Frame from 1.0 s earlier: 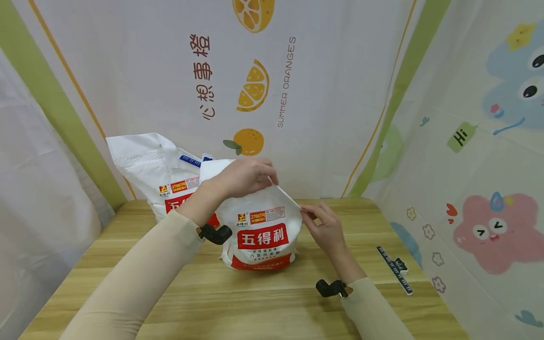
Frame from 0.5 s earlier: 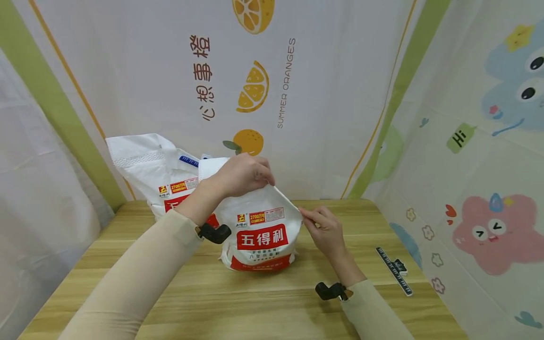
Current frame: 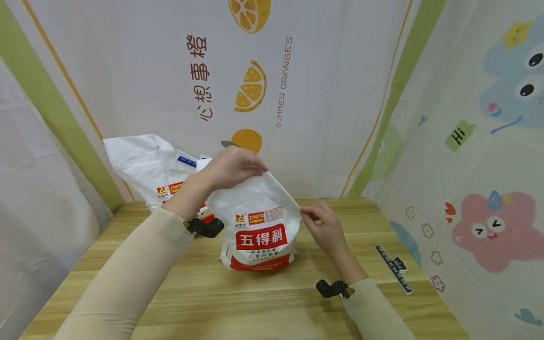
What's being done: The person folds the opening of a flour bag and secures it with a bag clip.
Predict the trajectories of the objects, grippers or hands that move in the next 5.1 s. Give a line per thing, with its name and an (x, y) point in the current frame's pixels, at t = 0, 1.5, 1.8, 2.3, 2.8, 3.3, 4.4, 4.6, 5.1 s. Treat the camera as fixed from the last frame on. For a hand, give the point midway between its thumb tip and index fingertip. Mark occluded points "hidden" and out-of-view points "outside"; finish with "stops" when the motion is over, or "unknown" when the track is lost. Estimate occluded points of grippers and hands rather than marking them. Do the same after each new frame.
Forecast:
left hand: (260, 173) (268, 181) stops
right hand: (297, 213) (294, 213) (296, 213) (295, 212) (296, 213) (296, 213) (383, 242) (392, 250) (392, 261)

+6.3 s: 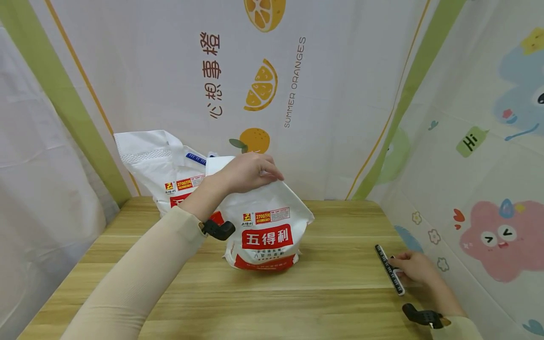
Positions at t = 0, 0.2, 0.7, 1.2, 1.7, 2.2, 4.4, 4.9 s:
black bag clip: (391, 269) (388, 262) (384, 239) (380, 222) (375, 214) (369, 206) hidden (307, 198)
right hand: (389, 262) (390, 255) (386, 237) (383, 221) (379, 214) (372, 210) unknown

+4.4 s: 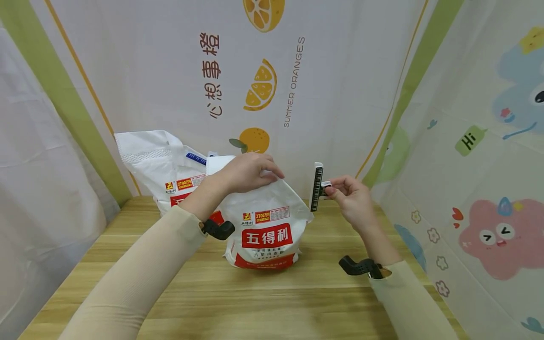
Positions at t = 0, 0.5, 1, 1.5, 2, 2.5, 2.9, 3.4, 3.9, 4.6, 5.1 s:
black bag clip: hidden (306, 197) (299, 199) (294, 196) stops
left hand: (275, 180) (275, 180) (274, 179) (272, 177) (273, 176) (274, 176) (270, 170) (275, 168) (273, 164) (210, 160) (212, 166)

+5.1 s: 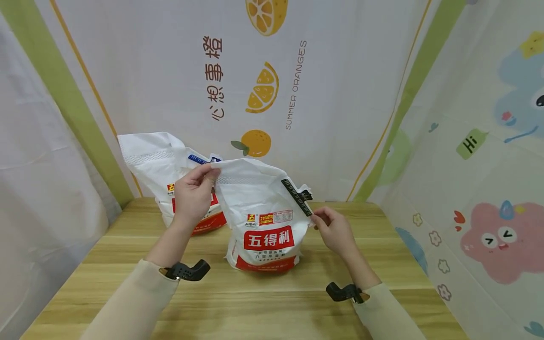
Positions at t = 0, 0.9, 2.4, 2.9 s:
left hand: (214, 168) (216, 189) (237, 219) (242, 227)
right hand: (307, 217) (307, 219) (291, 225) (289, 230)

